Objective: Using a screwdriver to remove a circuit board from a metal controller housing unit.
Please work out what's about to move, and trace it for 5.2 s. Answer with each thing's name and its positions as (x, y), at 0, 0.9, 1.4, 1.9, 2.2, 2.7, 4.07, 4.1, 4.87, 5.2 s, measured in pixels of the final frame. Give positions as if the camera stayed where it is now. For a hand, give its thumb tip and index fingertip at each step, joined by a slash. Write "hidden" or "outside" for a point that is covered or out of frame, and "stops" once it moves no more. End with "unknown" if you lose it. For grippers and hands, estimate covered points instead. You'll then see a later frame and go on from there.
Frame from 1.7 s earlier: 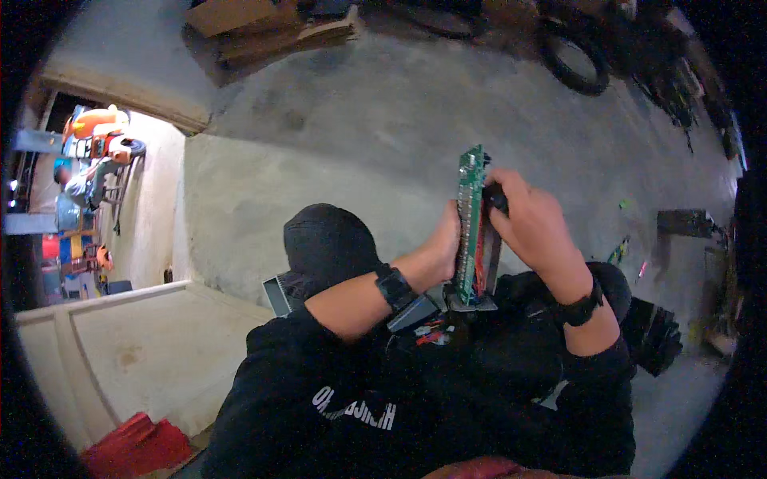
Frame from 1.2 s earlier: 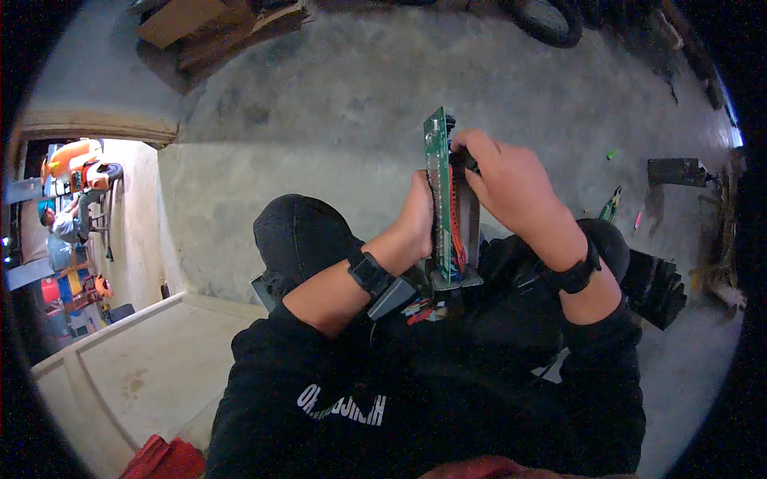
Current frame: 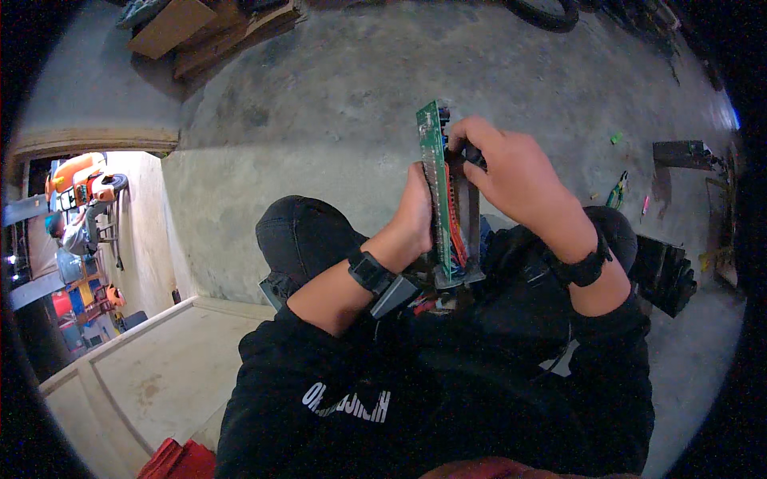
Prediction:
green-handled screwdriver: (475, 156) (468, 154) (468, 158) (467, 158) (470, 161) (468, 158) (462, 167) stops
right hand: (471, 167)/(463, 140) (465, 158)/(460, 130) (463, 159)/(455, 128) (468, 169)/(458, 131) (461, 164)/(456, 128) (469, 166)/(472, 134) (467, 164)/(445, 125) (467, 164)/(445, 126) (468, 166)/(444, 123) (473, 168)/(439, 131)

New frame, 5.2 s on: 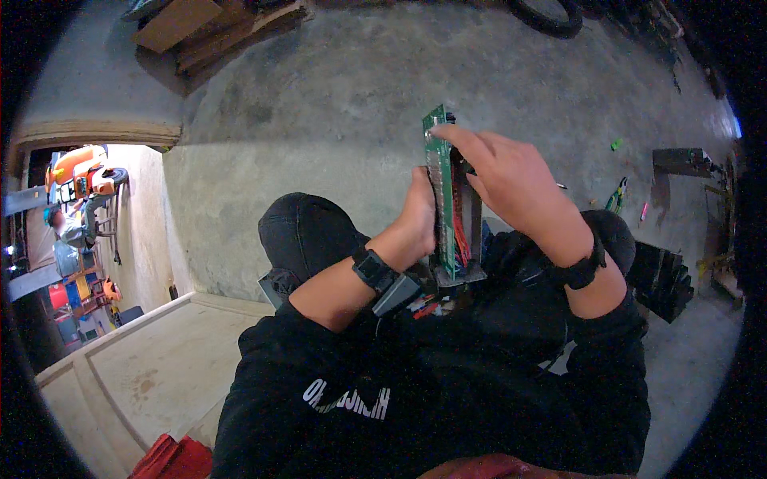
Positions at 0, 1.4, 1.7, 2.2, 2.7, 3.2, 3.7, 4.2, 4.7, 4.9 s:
green circuit board with heat sink and wires: (449, 199) (447, 193) (447, 194) (448, 192) (449, 192) (450, 192) (447, 190) (409, 166) (396, 175) (387, 174)
green-handled screwdriver: (467, 168) (470, 160) (470, 163) (467, 163) (469, 165) (470, 163) (476, 157) (501, 152) (468, 191) (454, 186)
left hand: (426, 164)/(471, 175) (429, 158)/(474, 162) (421, 159)/(468, 168) (424, 160)/(471, 163) (420, 160)/(470, 165) (423, 158)/(472, 161) (422, 156)/(466, 162) (383, 130)/(426, 141) (367, 130)/(412, 141) (368, 129)/(414, 142)
right hand: (476, 169)/(444, 132) (472, 160)/(455, 117) (472, 166)/(445, 126) (469, 164)/(451, 120) (469, 164)/(448, 123) (471, 161)/(453, 118) (466, 156)/(461, 117) (486, 125)/(487, 135) (476, 173)/(473, 178) (470, 169)/(466, 175)

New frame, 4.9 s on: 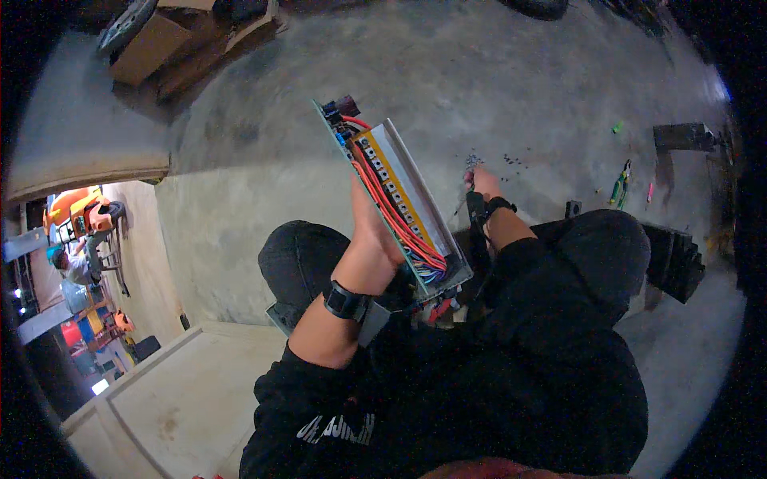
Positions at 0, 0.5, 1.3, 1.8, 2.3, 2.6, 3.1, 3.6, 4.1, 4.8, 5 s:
green circuit board with heat sink and wires: (393, 199) (437, 167) (382, 196) (372, 198) (398, 186) (398, 184) (401, 176) (405, 170) (409, 165) (423, 159) (419, 162)
green-handled screwdriver: (467, 189) (509, 124) (560, 175) (556, 191) (523, 290) (506, 275) (464, 255) (462, 283) (447, 272) (463, 254) (458, 243)
left hand: (368, 151)/(421, 159) (405, 132)/(461, 143) (418, 202)/(441, 167) (393, 185)/(428, 151) (476, 208)/(486, 191) (473, 200)/(483, 194) (441, 163)/(470, 158) (373, 136)/(426, 128) (383, 138)/(437, 123) (398, 138)/(436, 133) (395, 137)/(426, 141)
right hand: (483, 170)/(479, 177) (515, 126)/(515, 111) (561, 103)/(546, 83) (527, 173)/(523, 139) (493, 308)/(662, 261) (462, 295)/(619, 199) (433, 290)/(439, 259) (447, 323)/(470, 319) (447, 301)/(451, 304) (460, 272)/(495, 234) (460, 258)/(474, 216)

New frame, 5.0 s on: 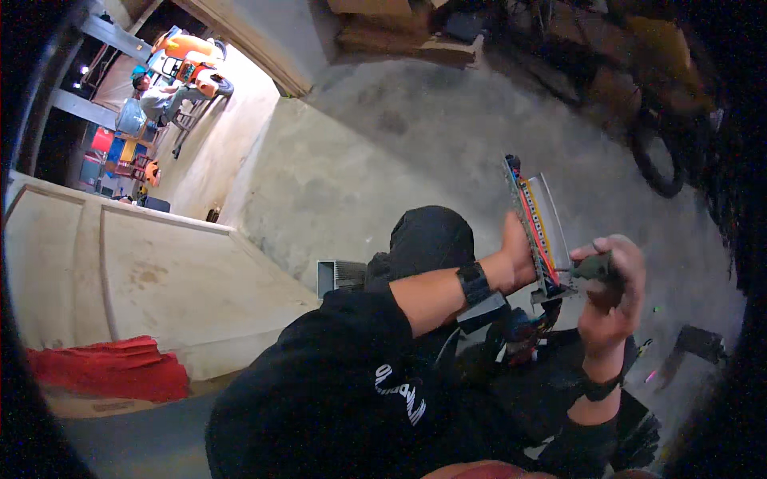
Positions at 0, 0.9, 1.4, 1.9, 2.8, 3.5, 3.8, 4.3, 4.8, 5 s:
green circuit board with heat sink and wires: (536, 230) (523, 222) (515, 216) (512, 215) hidden hidden hidden hidden hidden hidden
green-handled screwdriver: (591, 268) (643, 261) (635, 260) (629, 271) (616, 268) (609, 265) (609, 265) (622, 268) (619, 272) (617, 273)
left hand: (529, 204)/(551, 219) (559, 252)/(572, 254) (559, 268)/(567, 263) (554, 249)/(561, 257) unknown
right hand: (582, 281)/(610, 254) (615, 278)/(671, 242) (611, 277)/(654, 242) (642, 289)/(602, 246) (588, 300)/(607, 246) (598, 309)/(613, 276) (601, 310)/(615, 272) (623, 295)/(625, 280) (610, 318)/(613, 286) (611, 314)/(618, 290)

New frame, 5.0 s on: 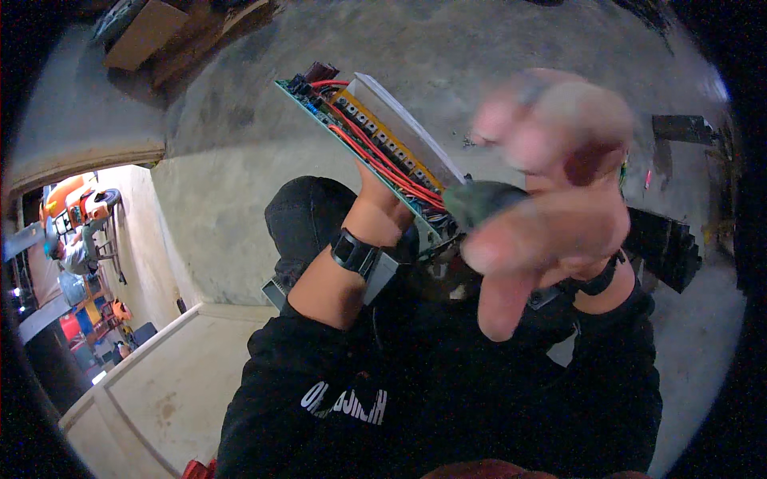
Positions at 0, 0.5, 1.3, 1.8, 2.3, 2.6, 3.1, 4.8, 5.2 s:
green-handled screwdriver: (479, 205) (475, 224) (491, 215) (502, 209) (462, 191) (479, 176) (474, 175) (466, 174) (462, 174)
right hand: (501, 284)/(491, 243) (489, 316)/(472, 270) (495, 292)/(483, 239) (495, 258)/(490, 238) (491, 269)/(485, 221) (486, 256)/(480, 207) (501, 214)/(488, 155) (471, 221)/(474, 176) (469, 241)/(465, 175)

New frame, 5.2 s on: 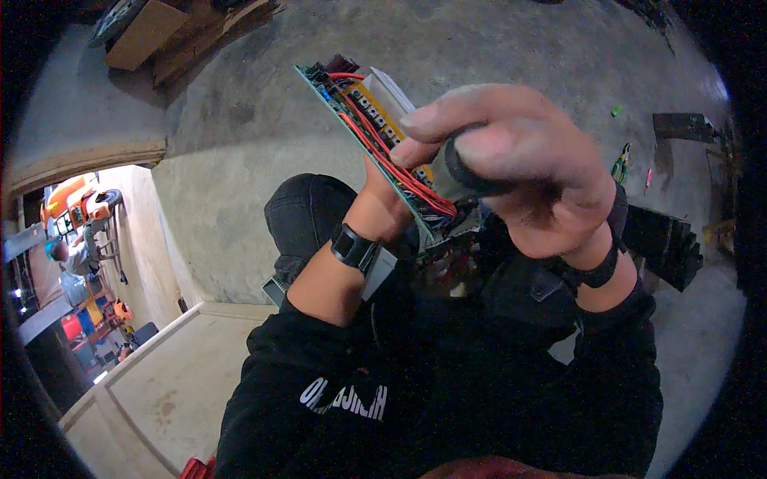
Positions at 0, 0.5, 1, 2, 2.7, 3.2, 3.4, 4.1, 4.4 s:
green circuit board with heat sink and wires: hidden hidden hidden (399, 143) (408, 141) (418, 141) (414, 137) (415, 141) (408, 143)
green-handled screwdriver: (461, 168) (479, 140) (554, 104) (442, 193) (452, 196) (455, 196) (455, 191) (477, 186) (532, 115)
right hand: (469, 237)/(464, 168) (492, 193)/(473, 111) (547, 72)/(537, 18) (460, 189)/(450, 174) (466, 201)/(453, 177) (465, 200)/(461, 176) (467, 189)/(462, 173) (471, 197)/(462, 172) (495, 108)/(500, 100)

